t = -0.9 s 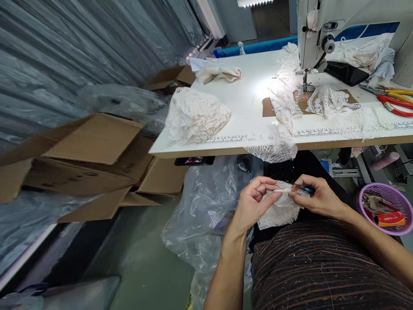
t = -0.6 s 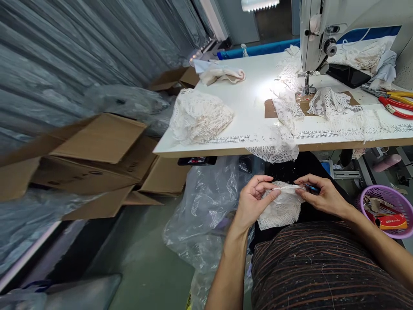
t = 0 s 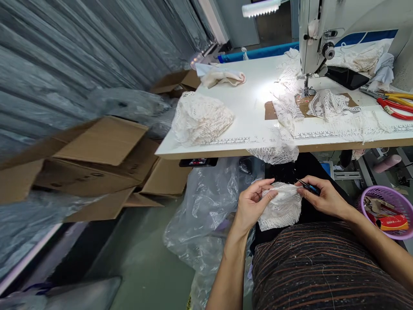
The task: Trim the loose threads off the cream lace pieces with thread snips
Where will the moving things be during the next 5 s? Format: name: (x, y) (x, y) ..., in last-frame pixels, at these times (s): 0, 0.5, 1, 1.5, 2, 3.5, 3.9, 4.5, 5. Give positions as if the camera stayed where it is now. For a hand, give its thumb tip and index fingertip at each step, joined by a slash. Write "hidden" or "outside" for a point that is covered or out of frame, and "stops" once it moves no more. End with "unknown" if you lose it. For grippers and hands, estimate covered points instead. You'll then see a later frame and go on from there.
blue-handled thread snips: (310, 188) (313, 186) (313, 184) (304, 194) (298, 185) (293, 189) (314, 173) (304, 187) (308, 213)
cream lace piece: (281, 203) (281, 205) (281, 203) (281, 205) (283, 205) (281, 206) (285, 206) (278, 214) hidden
cream lace piece: (276, 148) (276, 148) (276, 148) (276, 148) (276, 148) (276, 148) (276, 148) (271, 167) (283, 216)
cream lace piece: (286, 108) (286, 108) (286, 108) (286, 108) (286, 108) (286, 108) (286, 108) (283, 122) (280, 147)
cream lace piece: (290, 73) (290, 73) (290, 73) (290, 73) (290, 73) (290, 73) (290, 73) (288, 85) (284, 98)
left hand: (277, 192)/(274, 180) (279, 193)/(276, 193) (278, 191)/(267, 186) (283, 194)/(276, 187) (288, 193)/(280, 183) (288, 192)/(282, 178) (284, 189)/(281, 179) (263, 180)/(263, 174) (287, 197)/(282, 195)
right hand: (297, 189)/(293, 190) (297, 188)/(296, 191) (296, 186)/(294, 188) (290, 196)/(296, 200) (285, 193)/(283, 190) (287, 189)/(296, 201) (301, 169)/(300, 164) (288, 186)/(290, 191) (294, 217)/(297, 223)

